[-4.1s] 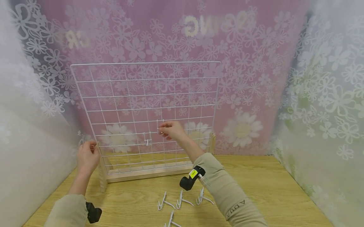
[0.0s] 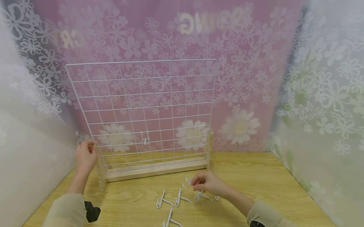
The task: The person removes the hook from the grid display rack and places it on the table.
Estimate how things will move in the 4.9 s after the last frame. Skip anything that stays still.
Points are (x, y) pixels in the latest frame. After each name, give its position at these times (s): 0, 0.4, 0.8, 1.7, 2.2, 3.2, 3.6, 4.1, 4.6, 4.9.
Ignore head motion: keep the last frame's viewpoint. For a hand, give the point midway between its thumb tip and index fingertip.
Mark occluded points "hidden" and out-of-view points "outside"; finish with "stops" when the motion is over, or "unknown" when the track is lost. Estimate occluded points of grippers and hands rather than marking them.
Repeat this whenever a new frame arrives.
white metal hook: (190, 183) (191, 192) (190, 200) (191, 213) stops
right hand: (196, 186) (197, 194) (197, 202) (198, 213) (198, 214) (199, 212) (196, 199) (187, 183) (180, 171) (177, 164)

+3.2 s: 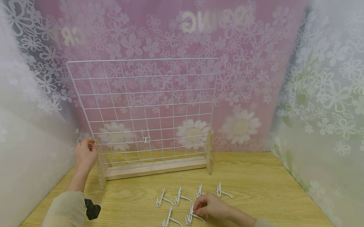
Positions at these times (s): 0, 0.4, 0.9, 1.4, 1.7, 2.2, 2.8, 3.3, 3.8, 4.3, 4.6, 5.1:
right hand: (199, 211) (196, 198) (187, 183) (180, 170) (178, 164) (172, 154) (163, 141) (158, 136) (151, 137) stops

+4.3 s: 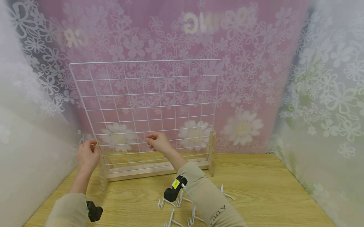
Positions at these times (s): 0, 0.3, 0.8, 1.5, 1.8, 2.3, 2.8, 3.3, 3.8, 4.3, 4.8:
white metal hook: (147, 138) (148, 138) (148, 139) (148, 135) (150, 135) (158, 135) (173, 138) (187, 144) (197, 152) (207, 161) (213, 176)
right hand: (150, 139) (150, 139) (150, 140) (150, 136) (153, 135) (162, 135) (177, 138) (191, 143) (202, 153) (212, 163) (219, 177)

